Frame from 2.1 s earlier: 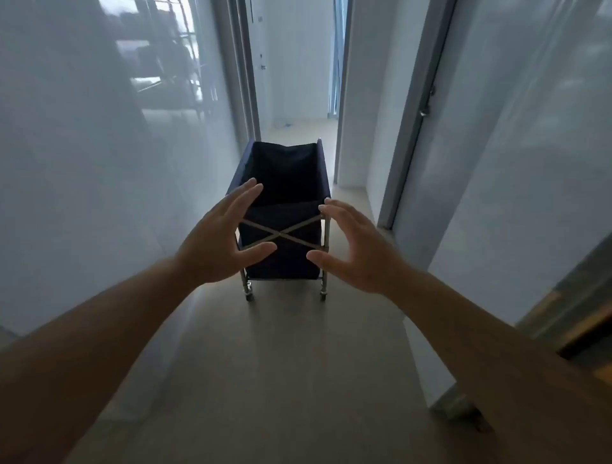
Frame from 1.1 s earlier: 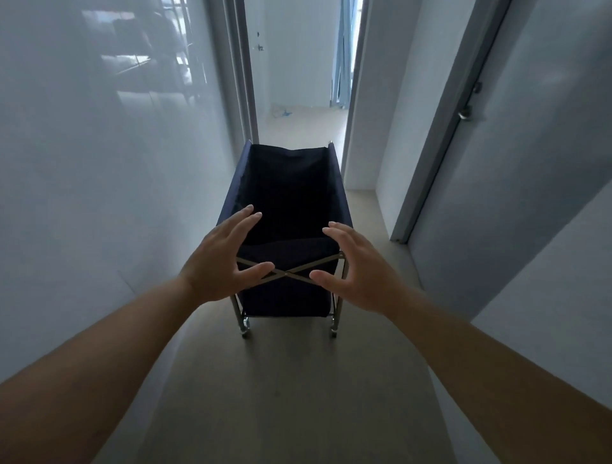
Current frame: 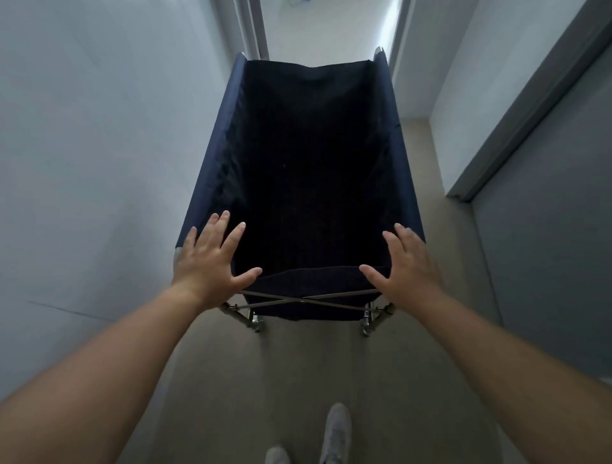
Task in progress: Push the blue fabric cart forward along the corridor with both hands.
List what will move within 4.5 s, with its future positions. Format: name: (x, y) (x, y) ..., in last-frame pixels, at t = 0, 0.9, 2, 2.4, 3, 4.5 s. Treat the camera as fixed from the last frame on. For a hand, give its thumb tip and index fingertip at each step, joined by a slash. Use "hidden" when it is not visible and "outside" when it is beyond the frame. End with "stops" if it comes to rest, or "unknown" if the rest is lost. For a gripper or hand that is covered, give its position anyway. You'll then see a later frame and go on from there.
navy blue fabric cart: (306, 188) (309, 178) (324, 129) (329, 111) (328, 83) (332, 19)
left hand: (259, 267)/(239, 220) (244, 243)/(235, 214) (276, 154)/(267, 132) (287, 127)/(278, 107) (290, 81)/(283, 68) outside
right hand: (365, 265)/(387, 230) (349, 235)/(373, 220) (360, 145)/(376, 134) (365, 119)/(379, 111) (358, 75)/(371, 69) outside

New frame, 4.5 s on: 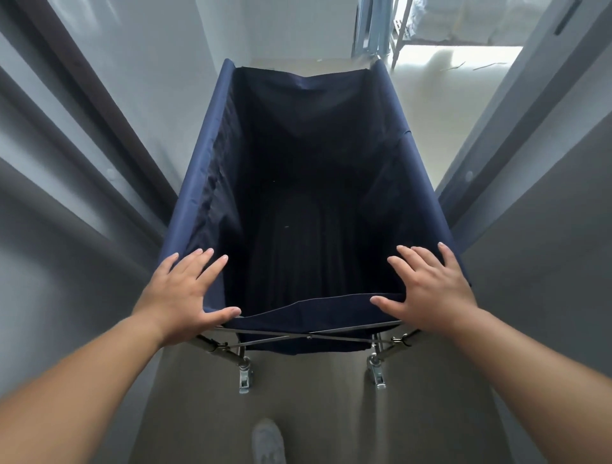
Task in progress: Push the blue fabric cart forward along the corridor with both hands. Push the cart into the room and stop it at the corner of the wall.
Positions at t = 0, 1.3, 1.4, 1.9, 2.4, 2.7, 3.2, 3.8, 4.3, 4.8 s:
navy blue fabric cart: (307, 206) (304, 47) (303, 41) (294, 14) outside outside outside outside outside outside
left hand: (236, 305)/(222, 254) (265, 90)/(255, 72) (266, 84)/(255, 66) (261, 50)/(251, 37) (254, 22)/(249, 13) (257, 11)/(251, 3) outside outside outside outside
right hand: (374, 296)/(391, 258) (342, 91)/(355, 87) (340, 84)/(353, 80) (325, 49)/(336, 47) (311, 28)/(322, 26) (310, 14)/(320, 13) outside outside outside outside

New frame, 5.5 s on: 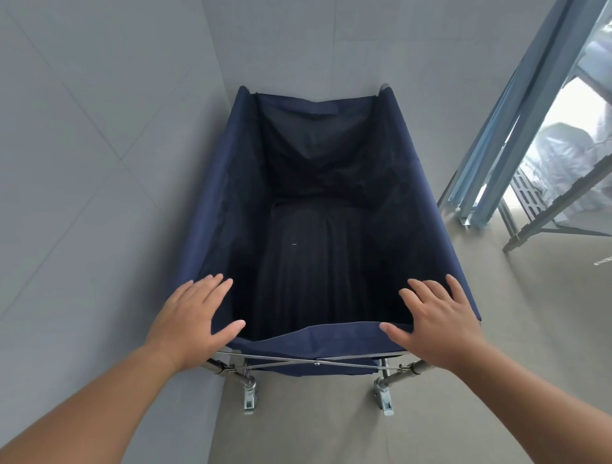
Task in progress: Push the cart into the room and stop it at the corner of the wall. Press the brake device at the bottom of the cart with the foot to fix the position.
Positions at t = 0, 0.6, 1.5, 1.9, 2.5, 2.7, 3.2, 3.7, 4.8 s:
navy blue fabric cart: (318, 227) (305, 230) (295, 230) (292, 229) (288, 229) stops
left hand: (239, 320)/(227, 282) (185, 319)/(196, 297) (145, 325)/(173, 293) (145, 317)/(175, 284) (128, 318)/(156, 275) (130, 309)/(148, 267) (128, 314)/(148, 272) (130, 314)/(154, 270) (191, 311)/(189, 274)
right hand: (386, 325)/(409, 303) (414, 304)/(422, 293) (376, 309)/(393, 303) (369, 308)/(389, 305) (363, 308)/(385, 307) (363, 305)/(384, 305) (360, 308)/(382, 304) (358, 306)/(381, 305) (357, 313)/(382, 298)

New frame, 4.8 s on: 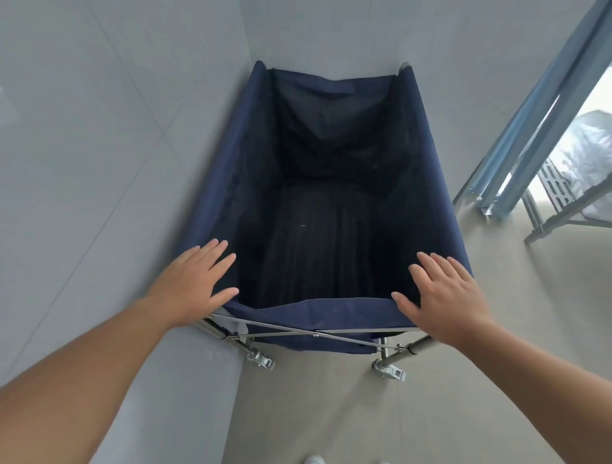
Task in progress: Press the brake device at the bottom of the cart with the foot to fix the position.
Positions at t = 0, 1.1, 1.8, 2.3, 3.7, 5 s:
navy blue fabric cart: (328, 206) (318, 197) (319, 197) (316, 197) (318, 189) (322, 185)
left hand: (235, 287)/(229, 252) (237, 287)/(226, 252) (233, 291)/(223, 254) (230, 295)/(217, 262) (234, 273)/(225, 250) (232, 274)/(225, 244)
right hand: (398, 295)/(422, 281) (396, 294)/(422, 287) (393, 297)/(422, 291) (393, 295)/(422, 295) (395, 292)/(424, 292) (391, 289)/(418, 285)

